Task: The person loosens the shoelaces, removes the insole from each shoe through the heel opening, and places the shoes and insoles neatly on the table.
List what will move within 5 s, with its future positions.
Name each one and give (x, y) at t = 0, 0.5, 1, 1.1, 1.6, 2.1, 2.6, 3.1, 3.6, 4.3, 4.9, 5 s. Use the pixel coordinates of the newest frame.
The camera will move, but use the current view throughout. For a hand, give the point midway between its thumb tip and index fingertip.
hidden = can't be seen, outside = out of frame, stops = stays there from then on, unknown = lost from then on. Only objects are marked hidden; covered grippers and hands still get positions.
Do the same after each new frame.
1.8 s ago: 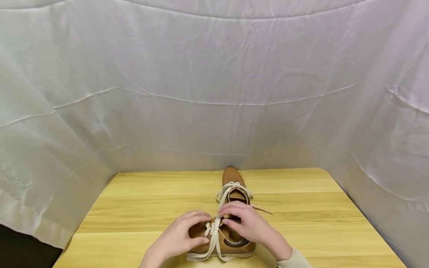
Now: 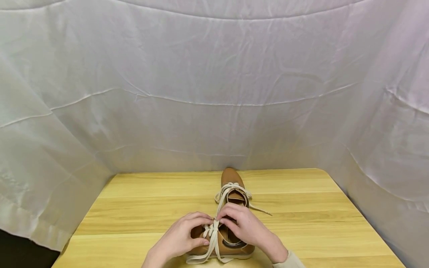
cream shoelace: (214, 229) (216, 228) (216, 226) (216, 226) (217, 225) (217, 224) (219, 223) (219, 222) (221, 221) (223, 220) stops
right hand: (220, 220) (221, 219) (223, 214) (224, 214) (227, 210) (231, 207) (234, 203) (238, 201) (242, 198) (248, 195) (254, 191) (255, 191)

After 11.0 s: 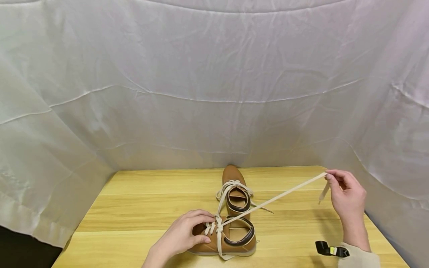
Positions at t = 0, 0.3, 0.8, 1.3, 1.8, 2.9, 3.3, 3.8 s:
cream shoelace: (260, 205) (261, 205) (262, 205) (263, 206) (265, 205) (251, 217) (241, 217) (235, 217)
right hand: (329, 173) (330, 173) (333, 173) (335, 172) (341, 172) (294, 179) (271, 188) (257, 201)

